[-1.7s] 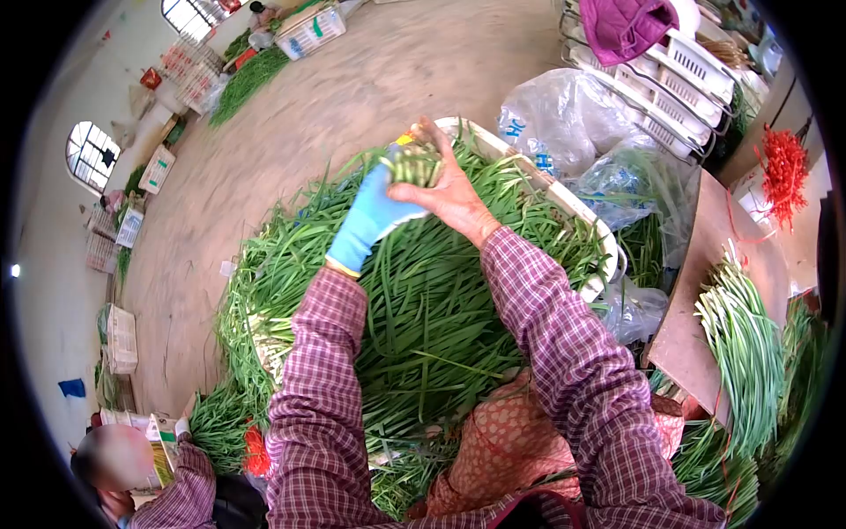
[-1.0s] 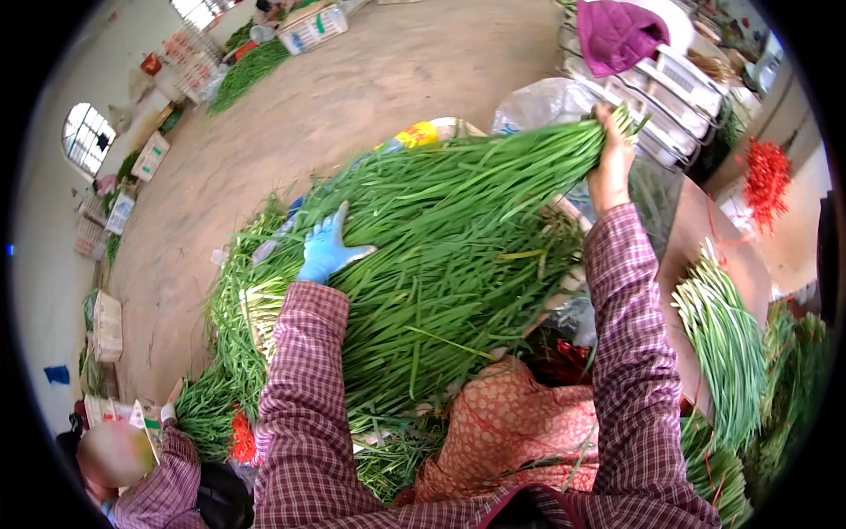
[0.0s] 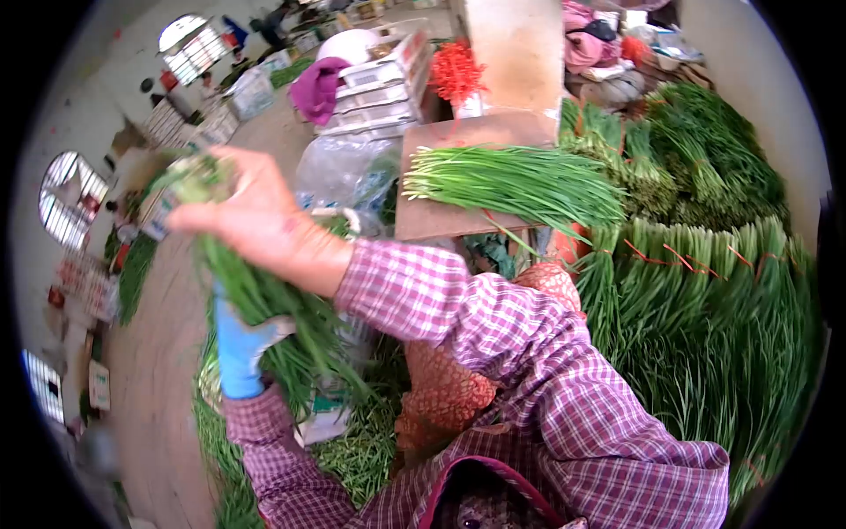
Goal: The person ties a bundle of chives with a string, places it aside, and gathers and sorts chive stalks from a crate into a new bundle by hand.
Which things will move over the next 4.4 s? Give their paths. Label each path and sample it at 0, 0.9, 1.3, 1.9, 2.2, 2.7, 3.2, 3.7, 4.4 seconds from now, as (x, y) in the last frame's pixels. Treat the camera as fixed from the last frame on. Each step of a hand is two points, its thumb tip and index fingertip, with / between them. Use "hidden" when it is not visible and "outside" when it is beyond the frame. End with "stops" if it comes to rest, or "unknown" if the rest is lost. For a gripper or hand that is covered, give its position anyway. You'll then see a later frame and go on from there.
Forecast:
bunch of green chives: (251, 278) (301, 356) (293, 371) (302, 397) (284, 415) (288, 392) (298, 400) (291, 402) (281, 409)
left hand: (290, 324)/(247, 255) (334, 413)/(342, 388) (345, 413)/(349, 394) (317, 443)/(318, 409) (304, 459)/(313, 441) (312, 436)/(320, 418) (316, 448)/(329, 433) (308, 449)/(325, 434) (302, 461)/(323, 421)
right hand: (168, 221)/(174, 189) (303, 375)/(296, 295) (305, 388)/(286, 315) (333, 296)/(312, 291) (343, 241)/(338, 234) (289, 356)/(291, 329) (312, 280)/(322, 266) (306, 342)/(303, 334) (293, 376)/(287, 368)

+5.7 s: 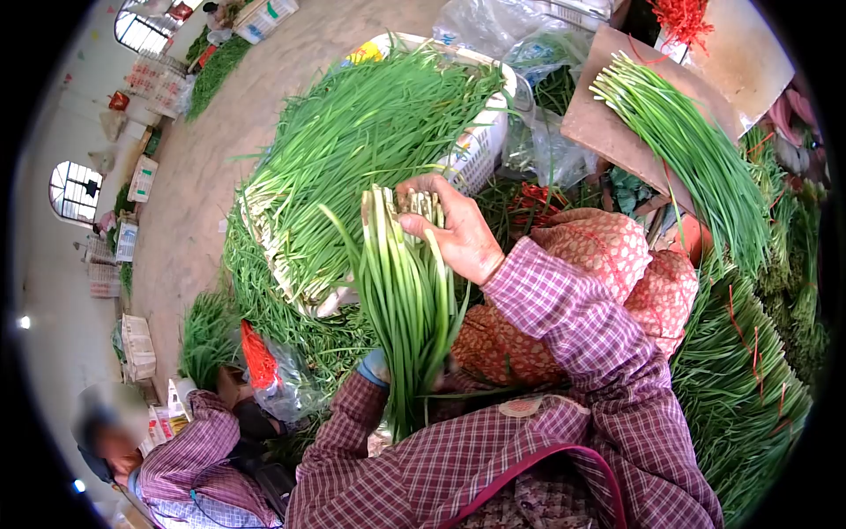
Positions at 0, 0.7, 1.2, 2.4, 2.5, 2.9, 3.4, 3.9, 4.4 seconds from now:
bunch of green chives: (407, 304) (438, 307) (440, 293) (409, 190) (392, 200) (365, 222) (356, 240) (378, 250) (331, 270)
left hand: (401, 369)/(445, 344) (439, 378)/(454, 356) (436, 365)/(452, 344) (354, 273)/(340, 222) (369, 270)/(370, 221) (396, 277)/(402, 250) (391, 295)/(387, 266) (392, 312)/(387, 277) (349, 323)/(360, 298)
right hand: (401, 222)/(404, 189) (401, 234)/(396, 192) (464, 151)/(452, 174) (394, 206)/(382, 191) (373, 226)/(365, 205) (378, 254)/(391, 202) (370, 155)/(369, 140) (409, 104)/(427, 103) (459, 169)/(464, 148)

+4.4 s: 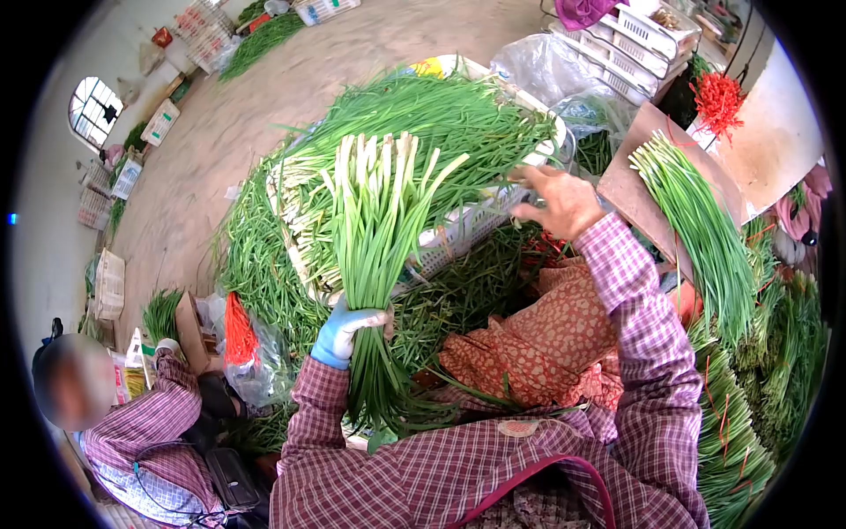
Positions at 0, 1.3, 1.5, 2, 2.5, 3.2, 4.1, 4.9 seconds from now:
bunch of green chives: (373, 258) (400, 276) (399, 274) (386, 274) (397, 277) (393, 272) (376, 277) (405, 213)
left hand: (381, 314)/(391, 293) (402, 336)/(407, 303) (399, 332)/(400, 295) (391, 323)/(381, 284) (399, 323)/(382, 279) (395, 318)/(373, 275) (377, 324)/(344, 281) (461, 290)/(373, 228)
right hand: (516, 197)/(522, 181) (435, 192)/(439, 183) (482, 154)/(485, 160) (496, 185)/(502, 173) (430, 214)/(420, 205) (464, 209)/(473, 198) (512, 127)/(515, 121) (378, 233)/(392, 195)

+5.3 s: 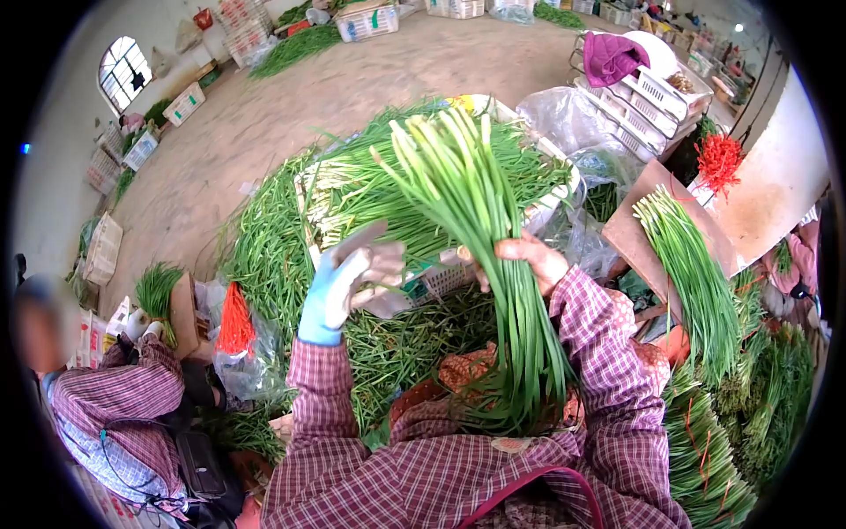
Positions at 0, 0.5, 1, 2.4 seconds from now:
bunch of green chives: (496, 238) (436, 298) (441, 303) (361, 309)
left hand: (365, 250)/(382, 228) (355, 219)/(389, 187) (371, 219)/(384, 193) (308, 261)/(321, 234)
right hand: (499, 251)/(466, 229) (466, 276)/(454, 226) (426, 208)/(435, 204) (339, 265)/(334, 248)

